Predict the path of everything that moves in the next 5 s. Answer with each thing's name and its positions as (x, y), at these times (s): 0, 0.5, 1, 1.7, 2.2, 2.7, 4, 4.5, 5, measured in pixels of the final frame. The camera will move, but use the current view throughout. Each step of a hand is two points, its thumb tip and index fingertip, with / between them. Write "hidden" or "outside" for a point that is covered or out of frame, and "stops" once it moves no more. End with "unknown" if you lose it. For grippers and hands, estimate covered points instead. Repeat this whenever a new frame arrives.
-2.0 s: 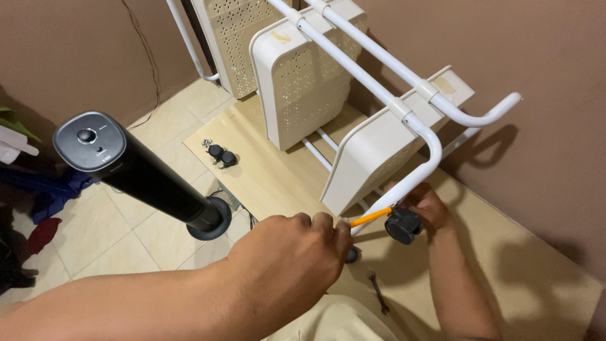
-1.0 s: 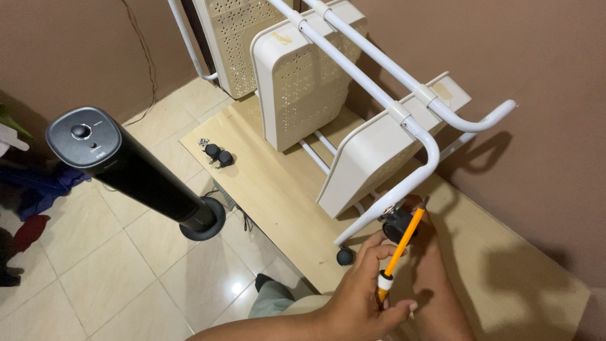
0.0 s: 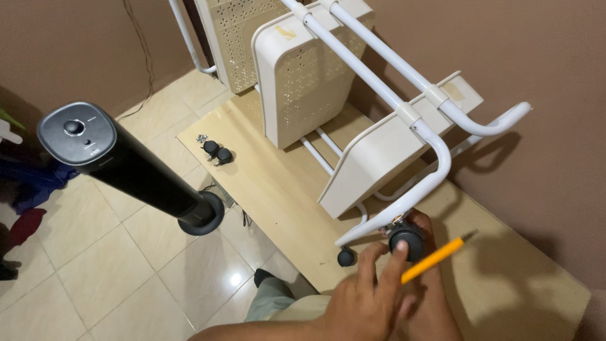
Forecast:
orange and white screwdriver: (407, 277) (431, 277) (437, 278) (433, 278) (359, 225) (346, 226) (395, 217) (343, 232) (315, 229)
metal adjustable wrench: hidden hidden hidden hidden hidden hidden (414, 214) (410, 215) (445, 217)
left hand: (407, 301)/(401, 244) (416, 258)/(424, 248) (419, 266)/(424, 255) (417, 268)/(424, 251) (337, 254)/(346, 233) (303, 262)/(325, 234) (375, 269)/(350, 242) (298, 270)/(314, 233) (263, 254)/(306, 229)
right hand: (392, 246)/(389, 230) (399, 241)/(397, 227) (408, 240)/(406, 226) (406, 241)/(404, 227) (401, 225)/(400, 211) (406, 233)/(404, 218) (409, 220)/(400, 202) (404, 217)/(396, 210) (441, 226)/(435, 219)

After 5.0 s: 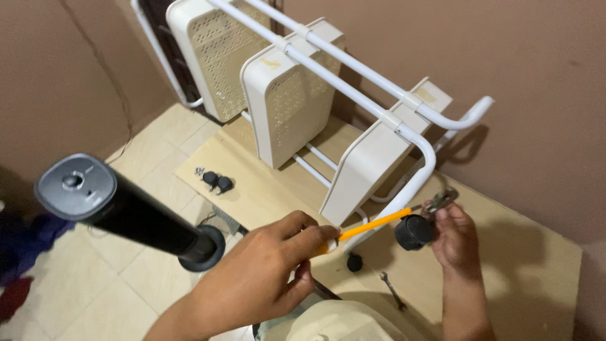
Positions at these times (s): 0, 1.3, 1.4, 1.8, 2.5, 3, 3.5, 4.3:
orange and white screwdriver: (343, 237) (362, 288) (371, 283) (348, 245) (406, 134) (430, 133) (423, 131) (422, 163)
metal adjustable wrench: (441, 203) (401, 307) (406, 301) (396, 296) (395, 260) (399, 248) stops
left hand: (302, 270)/(335, 239) (322, 340)/(338, 292) (329, 333)/(344, 288) (316, 274)/(318, 246) (392, 122)/(403, 103) (439, 86)/(451, 85) (448, 66)/(460, 77) (474, 122)/(471, 136)
right hand: (440, 212)/(433, 206) (374, 295)/(374, 279) (377, 292)/(376, 276) (379, 291)/(380, 271) (390, 254)/(395, 237) (391, 246)/(386, 239) (388, 248)/(385, 238) (392, 244)/(384, 231)

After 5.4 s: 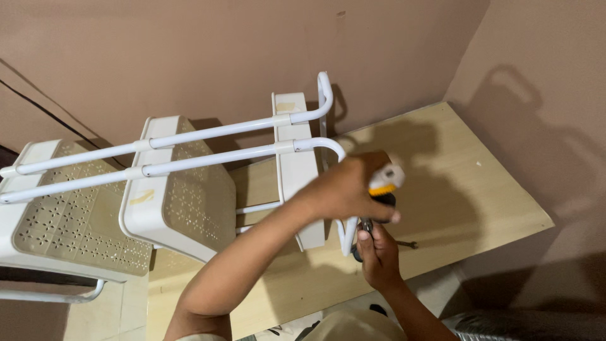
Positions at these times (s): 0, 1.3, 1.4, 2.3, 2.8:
orange and white screwdriver: (381, 188) (385, 172) (383, 171) (336, 149) (353, 131)
metal adjustable wrench: (367, 229) (366, 218) stops
black caster wheel: (383, 204) (376, 197) (375, 197) (375, 192) (375, 192)
left hand: (390, 215)/(387, 172) (390, 201)/(369, 186) (390, 200)/(369, 185) (340, 60)/(340, 78) (365, 152)/(360, 127)
right hand: (363, 231)/(355, 232) (364, 225)/(355, 204) (363, 225)/(353, 209) (362, 227)/(355, 205) (363, 226)/(355, 202)

